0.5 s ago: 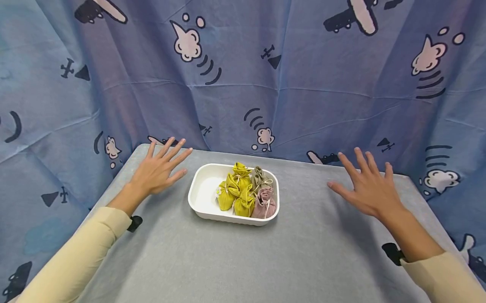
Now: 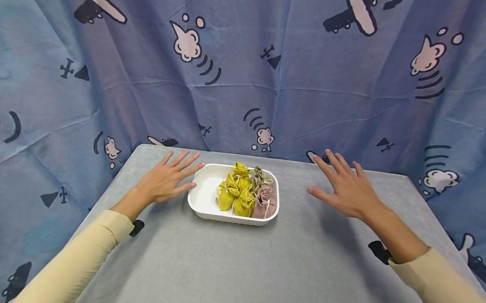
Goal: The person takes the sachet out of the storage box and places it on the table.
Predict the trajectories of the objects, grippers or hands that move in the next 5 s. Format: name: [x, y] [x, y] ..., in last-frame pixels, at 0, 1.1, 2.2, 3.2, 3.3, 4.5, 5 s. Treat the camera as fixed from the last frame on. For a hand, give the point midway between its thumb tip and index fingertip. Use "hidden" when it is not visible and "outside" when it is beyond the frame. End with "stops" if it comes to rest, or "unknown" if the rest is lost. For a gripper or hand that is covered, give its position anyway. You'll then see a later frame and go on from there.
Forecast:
pink drawstring sachet: [264, 205] [264, 205] [264, 205] [261, 205] [262, 205] [267, 195] [283, 179]
right hand: [318, 172] [278, 190] [269, 193] [268, 194] [268, 193] [275, 176] [294, 165]

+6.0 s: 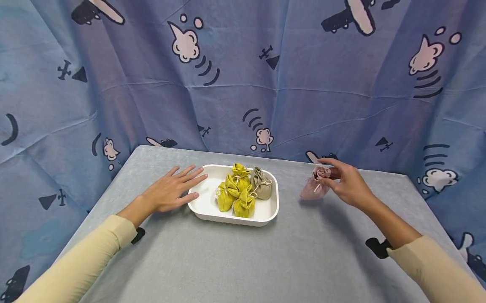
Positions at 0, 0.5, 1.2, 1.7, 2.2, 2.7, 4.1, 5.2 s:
pink drawstring sachet: [315, 185] [316, 190] [307, 197] stops
right hand: [326, 171] [328, 175] [320, 166] [298, 163] [280, 166] [270, 171] [263, 176] [267, 176]

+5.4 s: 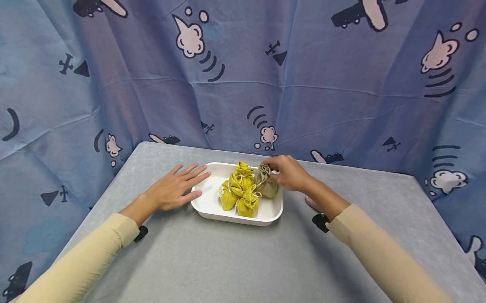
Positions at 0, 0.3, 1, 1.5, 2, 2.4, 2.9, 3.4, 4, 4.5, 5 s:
gray-green drawstring sachet: [267, 183] [268, 179] [285, 165] [300, 170] [299, 182] [296, 188] [296, 181] stops
right hand: [272, 173] [275, 168] [294, 153] [308, 157] [307, 169] [303, 175] [302, 171] [292, 169] [273, 180] [263, 189] [257, 196]

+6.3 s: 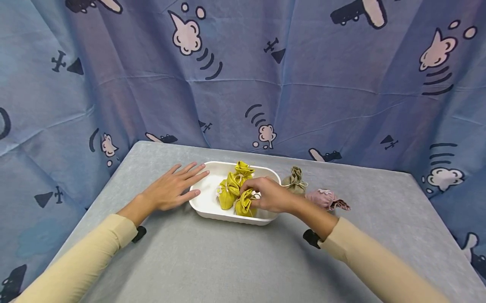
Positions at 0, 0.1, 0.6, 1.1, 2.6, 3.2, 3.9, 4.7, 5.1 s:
yellow drawstring sachet: [245, 204] [245, 204] [248, 204] [255, 200] [302, 189] [305, 200] [299, 206] [296, 208] [290, 210]
right hand: [254, 200] [254, 200] [257, 198] [266, 189] [315, 176] [316, 187] [310, 194] [307, 193] [301, 183]

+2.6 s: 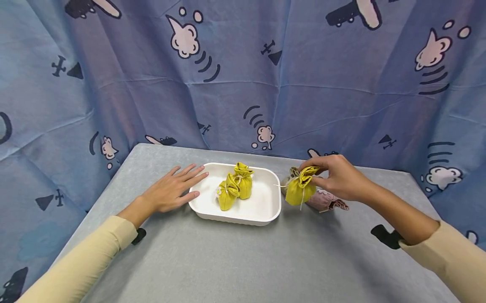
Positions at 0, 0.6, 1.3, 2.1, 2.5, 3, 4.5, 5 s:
yellow drawstring sachet: [299, 189] [303, 199] [297, 206] [294, 207] [287, 208] stops
right hand: [312, 176] [314, 187] [308, 194] [306, 193] [299, 183] [281, 176] [251, 165] [245, 170]

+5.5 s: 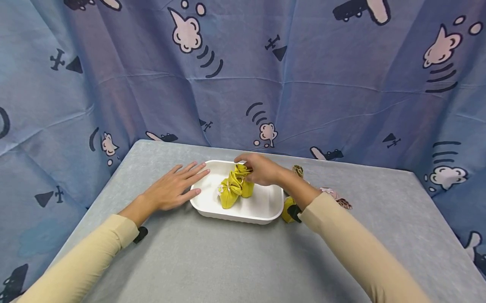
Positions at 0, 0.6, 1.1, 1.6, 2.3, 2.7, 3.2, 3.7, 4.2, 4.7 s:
yellow drawstring sachet: [246, 182] [246, 182] [249, 180] [249, 172] [266, 157] [281, 151] [302, 150] [319, 155] [318, 164] [314, 173]
right hand: [249, 171] [249, 170] [251, 165] [254, 159] [273, 143] [291, 136] [314, 134] [329, 139] [326, 150] [321, 159]

